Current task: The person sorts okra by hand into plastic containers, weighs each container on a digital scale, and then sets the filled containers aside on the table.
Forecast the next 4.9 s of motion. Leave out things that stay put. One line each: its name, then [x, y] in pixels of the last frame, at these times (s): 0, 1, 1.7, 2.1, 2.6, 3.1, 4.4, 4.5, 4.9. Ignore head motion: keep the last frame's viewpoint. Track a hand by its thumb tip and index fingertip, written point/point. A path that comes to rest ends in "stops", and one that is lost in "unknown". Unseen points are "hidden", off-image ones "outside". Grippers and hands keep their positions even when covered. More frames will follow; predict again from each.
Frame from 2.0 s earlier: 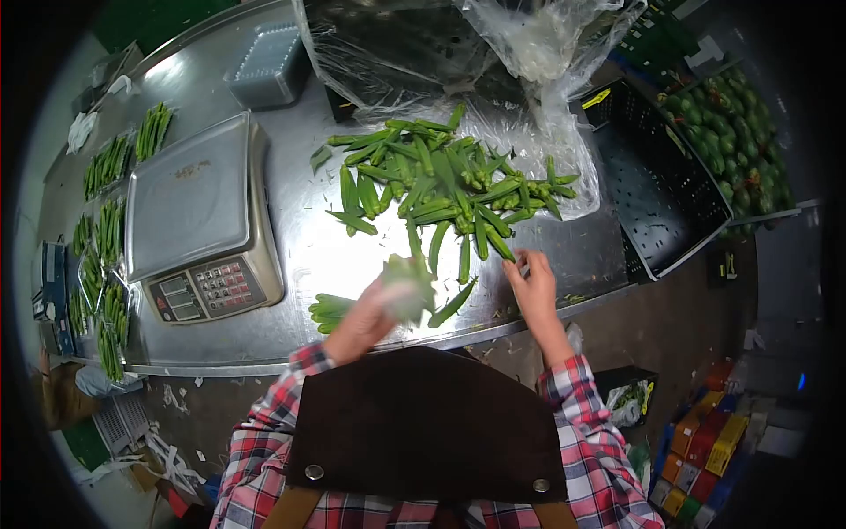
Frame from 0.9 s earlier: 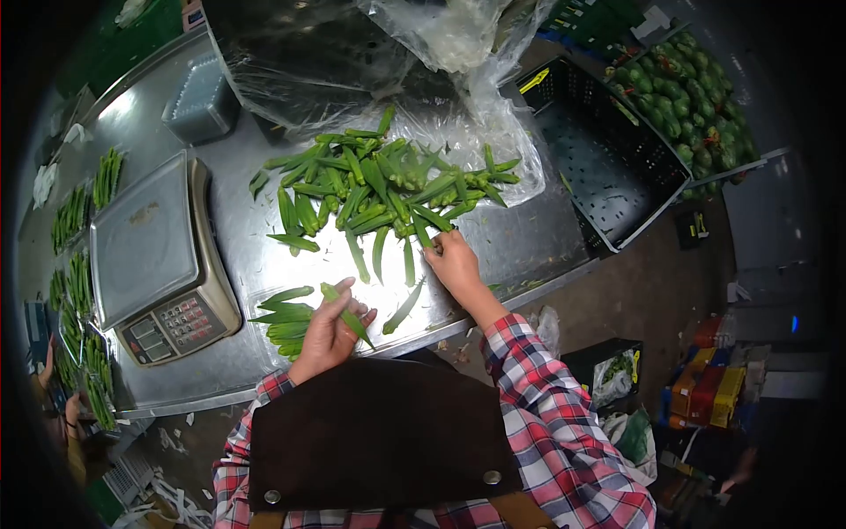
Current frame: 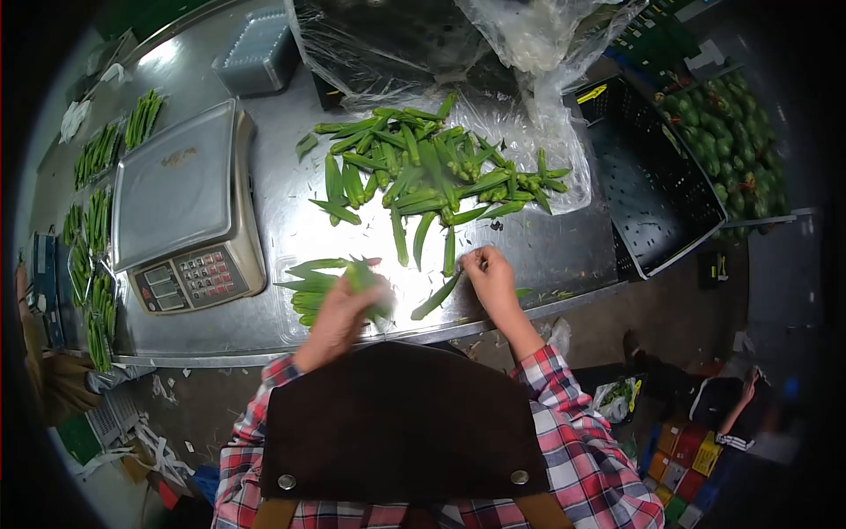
clear plastic okra container: [330, 291] [330, 291] [338, 292] [329, 283] [332, 276] [324, 251] [171, 209] stops
small bunch of okra: [368, 288] [312, 270] hidden hidden hidden hidden hidden hidden hidden
green okra pod: [436, 298] hidden [434, 305] [428, 284] [374, 265] [376, 242] [187, 178] stops
left hand: [379, 291]/[378, 263] [275, 281]/[273, 263] [287, 314]/[279, 292] [291, 319]/[294, 297] [296, 320]/[303, 290] [282, 321]/[288, 287] [142, 290]/[139, 285] [176, 303]/[177, 295] [255, 309]/[261, 301]
right hand: [464, 259]/[474, 261] [383, 297]/[394, 293] [456, 303]/[453, 293] [438, 293]/[446, 291] [396, 294]/[403, 284] [319, 323]/[315, 316] [375, 315]/[368, 306] [353, 366]/[346, 353] [362, 345]/[368, 349]

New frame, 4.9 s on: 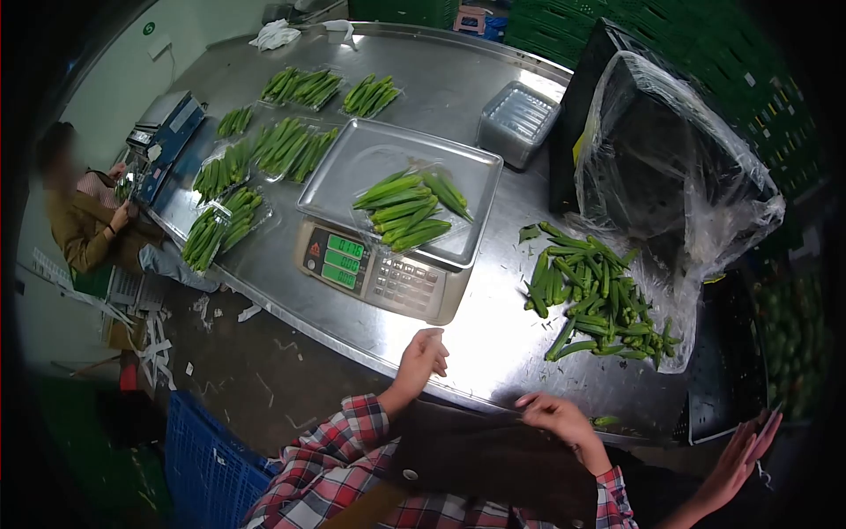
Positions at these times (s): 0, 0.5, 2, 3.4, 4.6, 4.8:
clear plastic okra container: [411, 208] [411, 209] [174, 182] hidden hidden hidden
clear plastic okra container: hidden hidden hidden [562, 273] [523, 357] [523, 357]
green okra pod: hidden hidden hidden hidden [609, 296] [611, 336]
left hand: [437, 338]/[441, 333] [377, 242]/[384, 251] [183, 201]/[183, 201] [346, 266]/[344, 235] [501, 397]/[510, 385] [553, 391]/[555, 387]
right hand: [530, 410]/[528, 415] [535, 401]/[529, 401] [355, 311]/[358, 313] [569, 290]/[574, 285] [626, 306]/[630, 307] [622, 361]/[618, 360]

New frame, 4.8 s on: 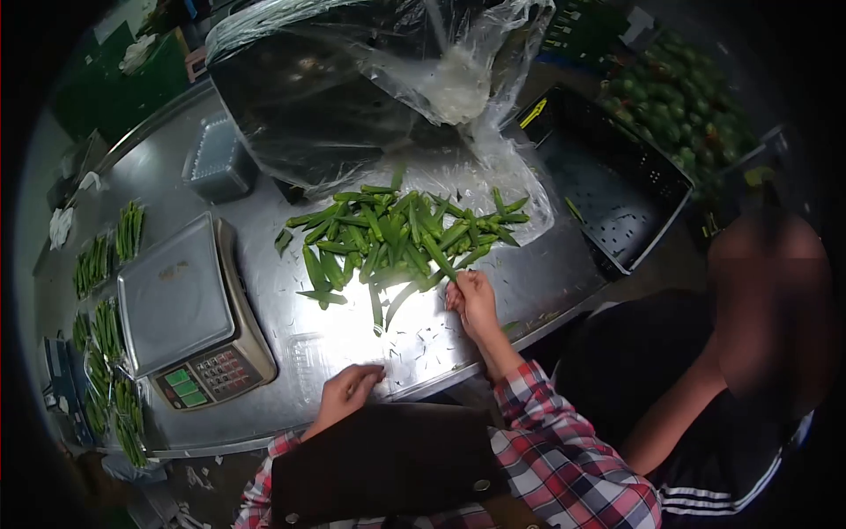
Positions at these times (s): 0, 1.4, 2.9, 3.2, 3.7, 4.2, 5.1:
green okra pod: [438, 257] [561, 208] stops
bunch of okra pods: hidden [457, 280] [378, 361] [381, 360] [376, 373] [379, 373] [382, 366]
green okra pod: hidden hidden [486, 271] [452, 304] [384, 372] hidden hidden
green okra pod: hidden hidden [442, 280] [442, 280] [437, 286] [418, 343] hidden
green okra pod: hidden hidden hidden hidden [416, 271] [416, 271] [442, 302]
left hand: [375, 378]/[379, 370] [372, 364]/[382, 359] [391, 350]/[404, 338] [393, 346]/[406, 334] [372, 360]/[388, 352] [386, 363]/[397, 352] [382, 369]/[389, 345]
right hand: [456, 279]/[453, 279] [470, 290]/[473, 303] [490, 287]/[485, 292] [462, 314]/[451, 323] [457, 287]/[455, 279] [433, 356]/[434, 351] [461, 323]/[448, 326]

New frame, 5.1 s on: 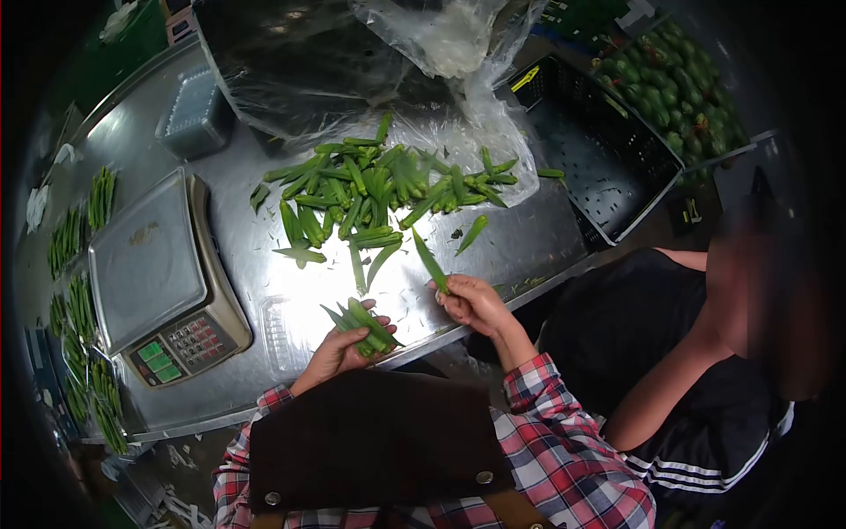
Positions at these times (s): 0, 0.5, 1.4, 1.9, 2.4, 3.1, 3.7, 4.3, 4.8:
bunch of okra pods: [365, 329] [362, 336] [362, 333] [336, 338] [343, 333] [322, 349] [291, 353] stops
green okra pod: [472, 234] [472, 234] [418, 297] hidden hidden hidden hidden hidden hidden
curved okra pod: [379, 262] [379, 262] [379, 262] [379, 262] [379, 262] [379, 276] [342, 333] [313, 341] [332, 340]
green okra pod: [357, 267] [357, 267] [357, 267] [357, 267] [357, 267] [357, 267] [357, 267] [417, 286] [336, 328]
green okra pod: hidden hidden [380, 242] [367, 238] [423, 266] hidden hidden hidden hidden
left hand: [365, 333]/[372, 307] [362, 337]/[377, 314] [369, 327]/[381, 312] [339, 334]/[356, 329] [345, 329]/[358, 317] [326, 368]/[324, 331] [327, 330]/[346, 321] [307, 331]/[322, 310] [339, 333]/[345, 324]
right hand: [449, 284]/[434, 286] [481, 235]/[492, 241] [442, 294]/[440, 300] [386, 251]/[384, 228] [442, 268]/[436, 271] [399, 270]/[394, 263] [354, 324]/[363, 322] [419, 303]/[433, 301] [375, 210]/[393, 220]

